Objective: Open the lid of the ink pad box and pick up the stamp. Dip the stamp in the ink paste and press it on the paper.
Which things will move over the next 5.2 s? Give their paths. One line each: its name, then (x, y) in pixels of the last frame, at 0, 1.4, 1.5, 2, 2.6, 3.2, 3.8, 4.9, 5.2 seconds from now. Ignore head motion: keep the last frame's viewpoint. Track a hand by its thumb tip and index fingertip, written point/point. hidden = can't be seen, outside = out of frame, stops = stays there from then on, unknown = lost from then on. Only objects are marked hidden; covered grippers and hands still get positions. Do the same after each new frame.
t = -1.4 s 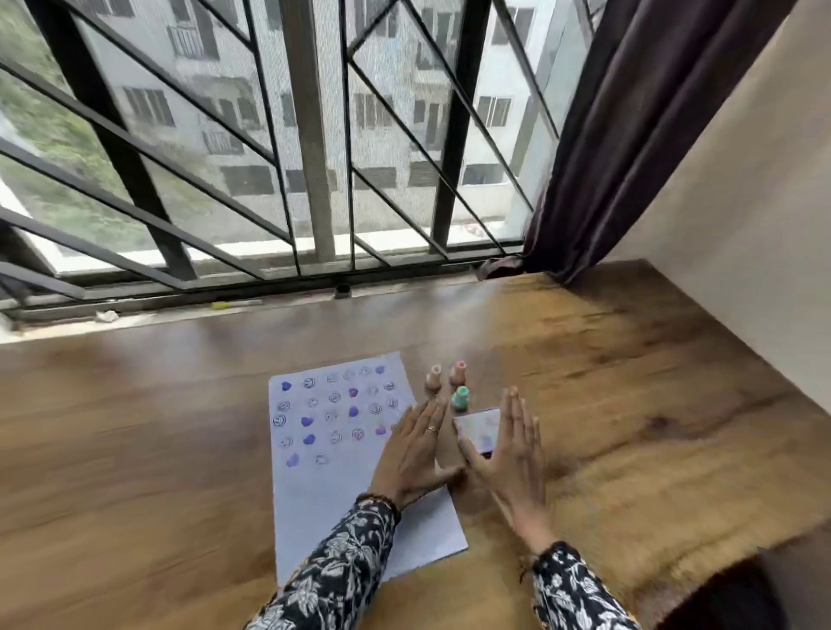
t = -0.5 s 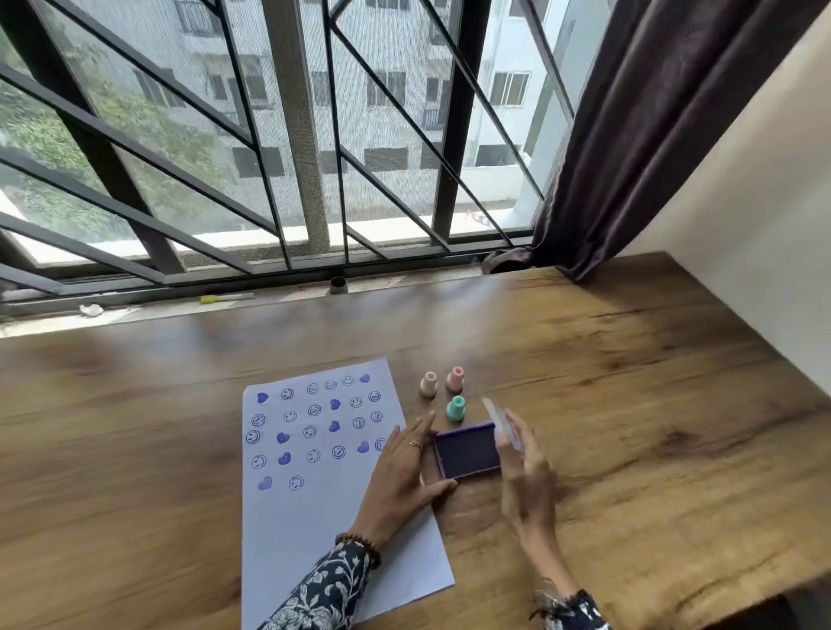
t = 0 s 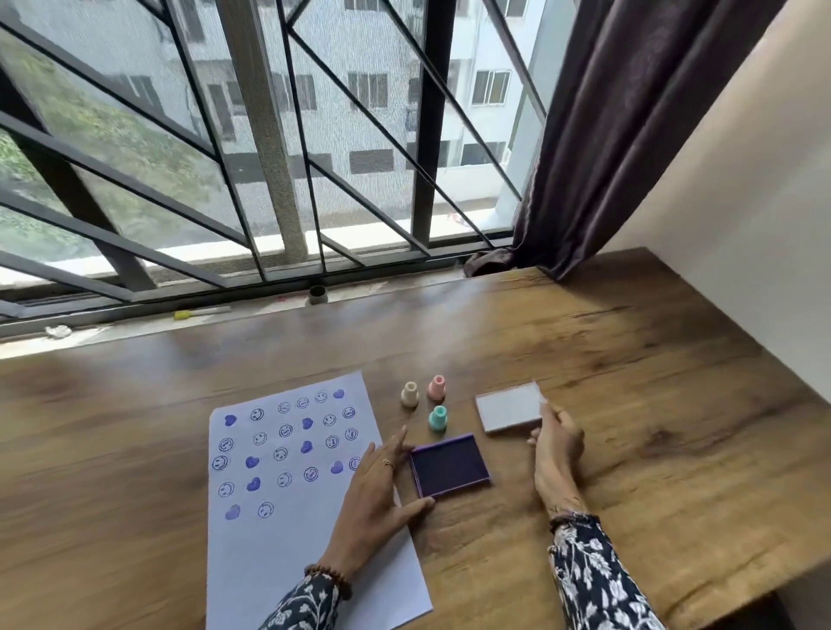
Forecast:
teal stamp: (438, 417) (444, 454) (442, 453) (463, 455) (460, 460) (462, 461) (445, 455) (451, 464) (380, 497)
teal stamp cap with yellow sticker: hidden (426, 458) (417, 453) (397, 425) (396, 431) stops
left hand: (437, 496)/(403, 422) (437, 474)/(432, 441) (429, 470)/(423, 437) (406, 434)/(398, 418) (401, 434)/(391, 391) (429, 500)/(408, 435) (431, 496)/(414, 446) (422, 500)/(400, 431) (278, 537)/(259, 455)
right hand: (545, 403)/(535, 407) (449, 443)/(430, 455) (450, 444)/(434, 453) (468, 456)/(451, 455) (468, 465)/(459, 460) (468, 463)/(455, 453) (441, 446)/(441, 434) (443, 463)/(444, 456) (367, 498)/(372, 479)

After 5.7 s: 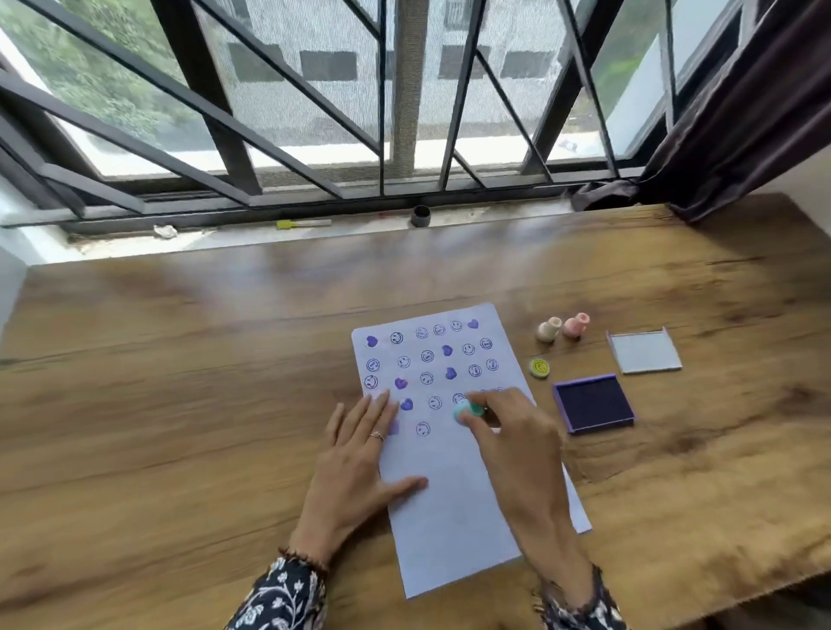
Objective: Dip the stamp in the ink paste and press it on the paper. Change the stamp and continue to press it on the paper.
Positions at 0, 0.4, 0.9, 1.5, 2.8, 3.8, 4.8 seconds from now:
teal stamp: (467, 410) (460, 424) (461, 425) (605, 398) (605, 394) (605, 389) (553, 356)
teal stamp cap with yellow sticker: (539, 368) (539, 368) (539, 368) (539, 368) hidden (590, 389) hidden
left hand: (429, 475)/(396, 398) (425, 473)/(394, 401) (426, 475)/(396, 399) (469, 427)/(447, 381) (546, 376)/(550, 363) (586, 388)/(600, 390) (548, 363)/(536, 347)
right hand: (462, 416)/(465, 397) (455, 428)/(457, 411) (454, 431)/(456, 417) (616, 403)/(613, 403) (607, 391)/(612, 381) (609, 400)/(615, 376) (554, 354)/(562, 346)

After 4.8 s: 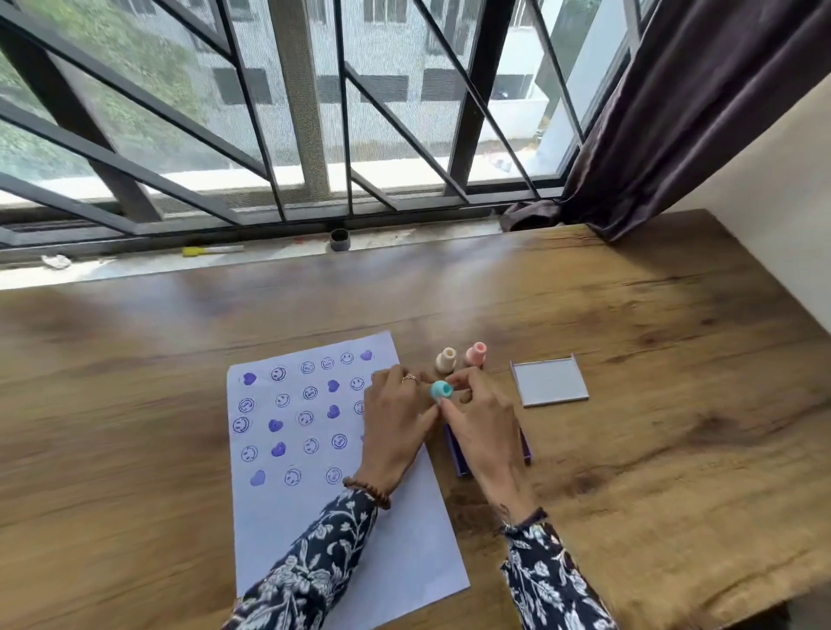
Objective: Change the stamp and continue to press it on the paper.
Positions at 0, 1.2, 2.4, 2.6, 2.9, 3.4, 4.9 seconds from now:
cream stamp: (445, 360) (472, 391) (488, 408) (480, 434) (479, 435) (378, 474) (406, 474)
cream stamp cap with red and yellow sticker: hidden (459, 389) (445, 474) (446, 473) (446, 470) (285, 502) (293, 505)
left hand: (440, 398)/(429, 381) (473, 405)/(466, 375) (452, 485)/(461, 464) (454, 482)/(461, 461) (454, 484)/(460, 462) (302, 515)/(295, 483) (311, 517)/(304, 486)
right hand: (438, 390)/(448, 380) (488, 392)/(465, 382) (488, 407)/(489, 399) (481, 426)/(479, 425) (476, 429)/(481, 422) (373, 472)/(374, 456) (417, 466)/(407, 456)

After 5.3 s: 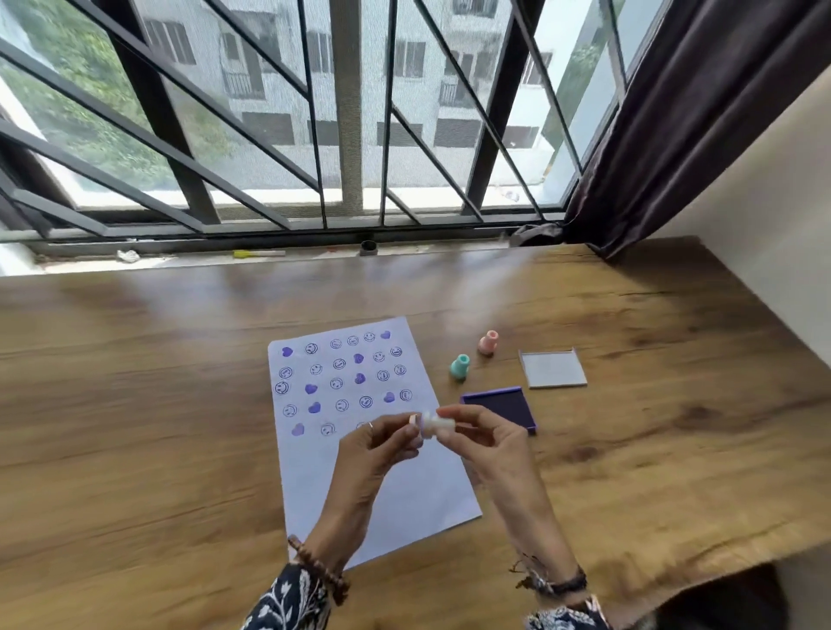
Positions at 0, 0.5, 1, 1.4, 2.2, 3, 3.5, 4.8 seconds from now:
cream stamp: (439, 423) (455, 420) (484, 360) (486, 360) hidden (484, 363) stops
cream stamp cap with red and yellow sticker: (417, 423) (438, 418) hidden hidden hidden hidden hidden hidden
pink stamp: (488, 342) (488, 342) (488, 342) (488, 342) (479, 341) (514, 408) (535, 358) (418, 398)
pink stamp cap with yellow sticker: hidden hidden hidden hidden (469, 337) (457, 424) (459, 428) (358, 431)
left hand: (417, 431)/(425, 423) (446, 431)/(443, 415) (451, 371)/(454, 351) (446, 352)/(447, 335) (477, 350)/(472, 326) (465, 439)/(470, 419) (468, 443)/(470, 422) (366, 445)/(364, 422)
right hand: (434, 435)/(435, 413) (453, 427)/(451, 404) (485, 353)/(483, 350) (479, 349)/(492, 347) (483, 331)/(468, 336) (523, 401)/(518, 397) (534, 351)/(533, 350) (414, 387)/(415, 383)

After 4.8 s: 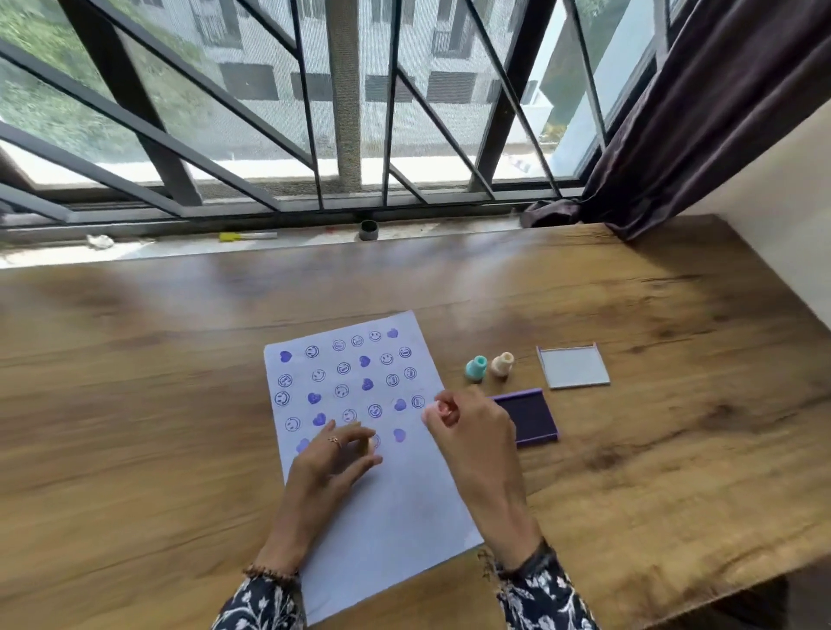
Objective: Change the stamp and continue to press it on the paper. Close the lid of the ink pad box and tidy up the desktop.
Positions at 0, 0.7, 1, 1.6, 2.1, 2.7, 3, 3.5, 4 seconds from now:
pink stamp: (436, 412) (427, 421) (426, 421) (480, 417) (453, 449) (482, 437) (479, 420) (487, 328) (487, 335)
pink stamp cap with yellow sticker: (370, 446) (367, 445) (367, 446) (369, 447) (435, 446) (469, 436) (463, 420) hidden hidden
left hand: (380, 461)/(376, 436) (377, 462)/(374, 436) (378, 460)/(375, 435) (380, 461)/(379, 438) (449, 457)/(446, 434) (481, 459)/(468, 436) (474, 439)/(465, 424) (457, 340)/(458, 326) (453, 375)/(458, 354)
right hand: (433, 402)/(433, 395) (418, 422)/(422, 416) (417, 421)/(427, 418) (483, 416)/(474, 415) (453, 460)/(456, 440) (480, 417)/(485, 455) (479, 415)/(472, 413) (482, 323)/(489, 302) (544, 335)/(556, 320)

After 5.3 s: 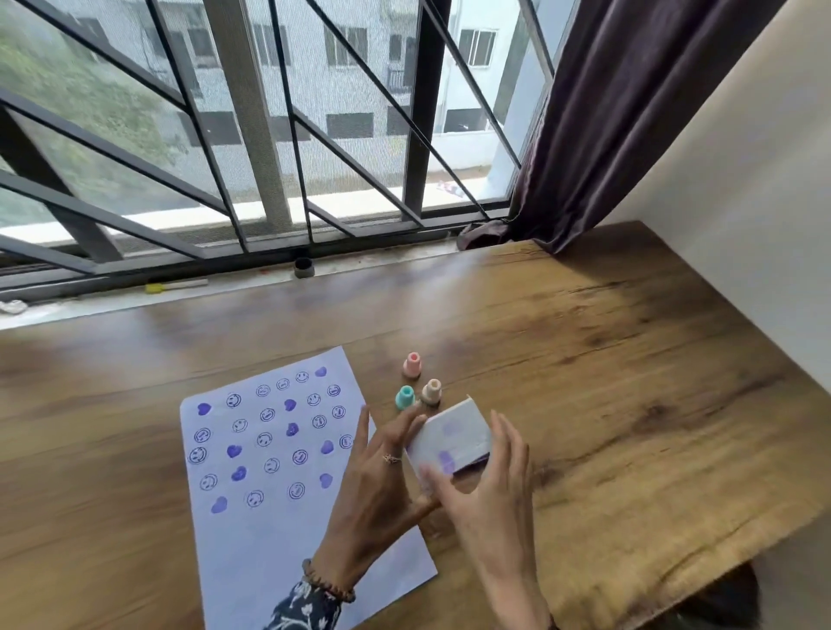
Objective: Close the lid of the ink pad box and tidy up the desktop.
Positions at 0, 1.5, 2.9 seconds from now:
white ink pad lid: (449, 440) (454, 458) (443, 436)
left hand: (446, 472)/(422, 407) (432, 493)/(392, 395) (403, 471)/(387, 418)
right hand: (423, 462)/(487, 413) (413, 478)/(457, 434) (423, 457)/(473, 413)

